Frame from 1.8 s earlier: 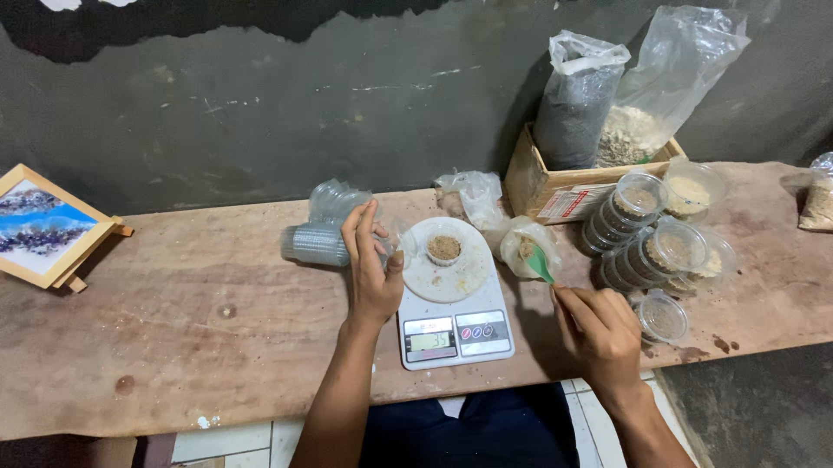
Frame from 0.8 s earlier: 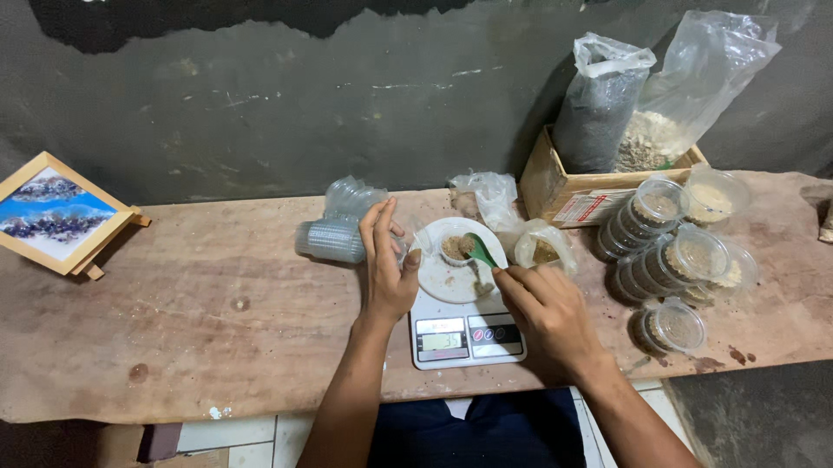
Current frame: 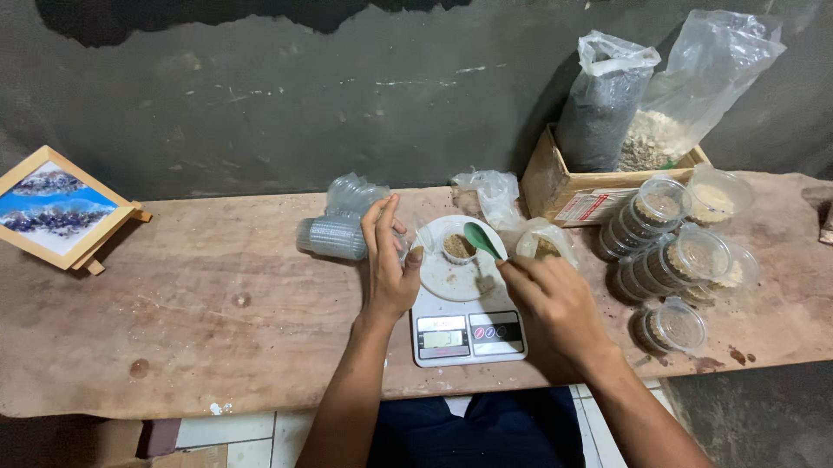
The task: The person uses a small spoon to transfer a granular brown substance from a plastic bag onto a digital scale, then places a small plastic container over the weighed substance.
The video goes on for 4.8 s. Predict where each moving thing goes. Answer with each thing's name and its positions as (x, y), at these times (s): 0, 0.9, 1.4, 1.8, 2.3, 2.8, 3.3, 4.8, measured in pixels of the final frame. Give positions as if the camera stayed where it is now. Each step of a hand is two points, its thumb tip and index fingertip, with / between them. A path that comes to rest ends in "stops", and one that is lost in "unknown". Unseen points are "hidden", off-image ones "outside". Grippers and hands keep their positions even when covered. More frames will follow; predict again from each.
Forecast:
green plastic spoon: (480, 239) (481, 239) (508, 234) (559, 253) (548, 252) hidden hidden (540, 249)
right hand: (513, 277)/(503, 272) (511, 248)/(512, 238) (544, 249)/(544, 244) (586, 266)/(583, 260) (562, 281)/(562, 264) (544, 270)/(540, 258) (540, 266)/(539, 252) (548, 278)/(540, 267)

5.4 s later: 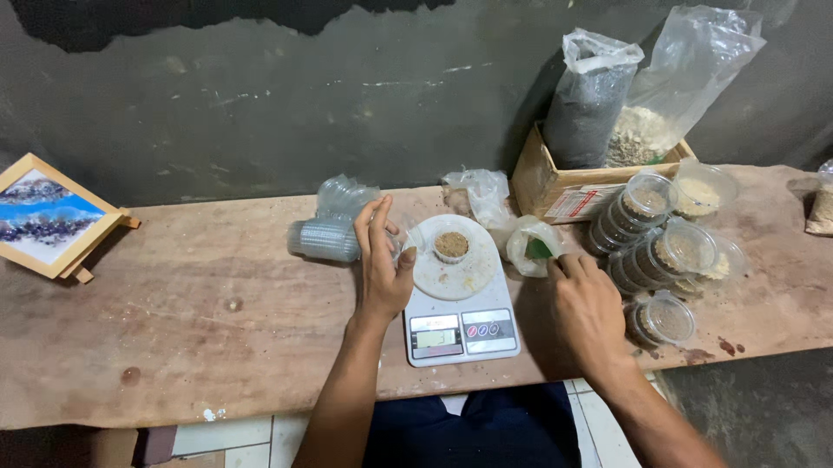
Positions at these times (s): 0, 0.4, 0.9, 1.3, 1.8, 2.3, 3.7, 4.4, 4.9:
green plastic spoon: (539, 250) (527, 257) (533, 261) (541, 259) (551, 264) (480, 238) (492, 218) (544, 268) (535, 249)
right hand: (561, 281)/(552, 268) (549, 281)/(533, 278) (549, 272)/(543, 265) (572, 277)/(566, 272) (591, 285)/(587, 281) (514, 253)/(507, 248) (527, 251)/(523, 241) (565, 291)/(562, 283) (548, 276)/(539, 272)

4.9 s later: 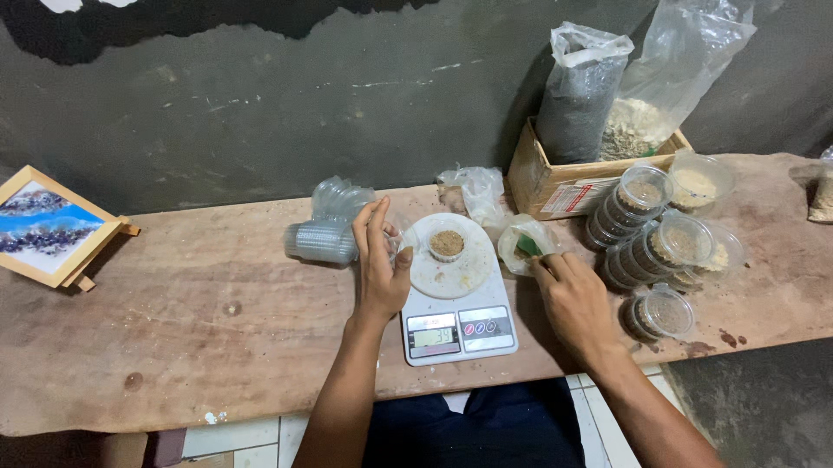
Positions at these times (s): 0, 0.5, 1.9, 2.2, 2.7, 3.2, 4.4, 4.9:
green plastic spoon: (530, 246) (527, 251) (461, 235) (459, 232) (463, 227) (479, 227) (473, 231) (463, 236)
right hand: (543, 272)/(534, 269) (545, 266)/(542, 261) (484, 249)/(480, 246) (481, 252)/(475, 252) (493, 252)/(483, 252) (506, 245)/(506, 240) (504, 246)/(499, 240) (492, 249)/(486, 245)

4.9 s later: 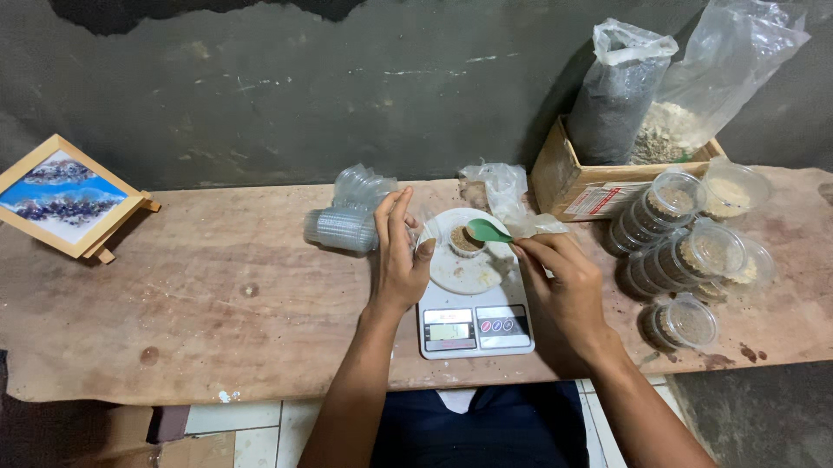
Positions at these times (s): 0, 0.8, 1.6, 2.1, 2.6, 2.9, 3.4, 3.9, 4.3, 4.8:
green plastic spoon: (489, 233) (478, 235) (508, 232) (554, 249) (570, 257) (562, 256) (555, 263) (596, 260) stops
left hand: (436, 241)/(409, 190) (433, 241)/(408, 190) (434, 241)/(409, 191) (436, 243)/(409, 191) (437, 242)/(411, 192) (437, 241)/(411, 192) (432, 236)/(399, 192) (453, 251)/(424, 219) (474, 271)/(470, 230) (476, 278)/(473, 236)
right hand: (518, 247)/(513, 243) (510, 244)/(505, 239) (543, 242)/(542, 239) (591, 263)/(589, 264) (596, 267)/(597, 266) (578, 268)/(577, 266) (557, 278)/(562, 262) (519, 275)/(514, 259) (494, 246)/(503, 215) (463, 258)/(461, 216)

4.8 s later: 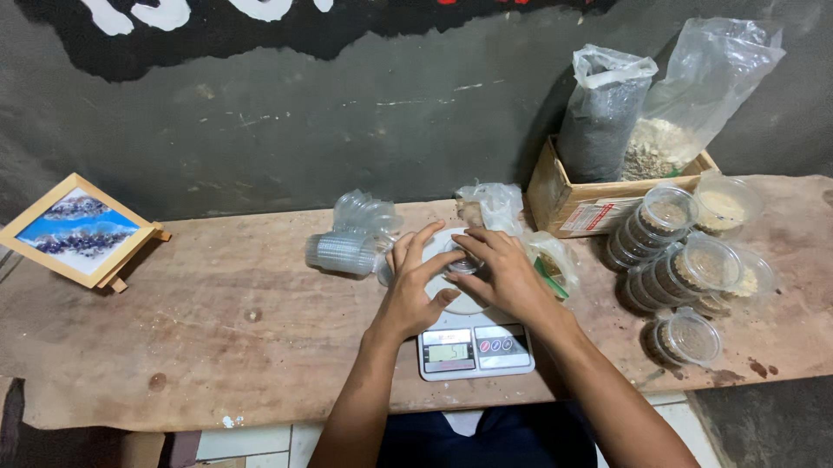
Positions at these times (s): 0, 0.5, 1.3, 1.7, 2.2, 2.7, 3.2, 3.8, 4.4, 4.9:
small clear lidded cup of brown granules: (463, 257) (452, 253) (444, 262) (450, 272) (457, 281) (458, 284) (455, 282) (464, 268) stops
left hand: (464, 299)/(464, 257) (449, 260)/(452, 239) (426, 247)/(449, 242) (435, 253)/(452, 246) (447, 259)/(462, 253) (452, 261)/(465, 262) (448, 257)/(463, 261) (468, 283)/(459, 240) (452, 264)/(452, 234) (448, 256)/(456, 244)
right hand: (456, 279)/(453, 238) (446, 270)/(455, 228) (463, 270)/(455, 252) (464, 265)/(461, 258) (471, 259)/(466, 252) (468, 266)/(465, 262) (462, 271)/(460, 262) (481, 252)/(481, 248) (477, 262)/(480, 240) (479, 255)/(476, 249)

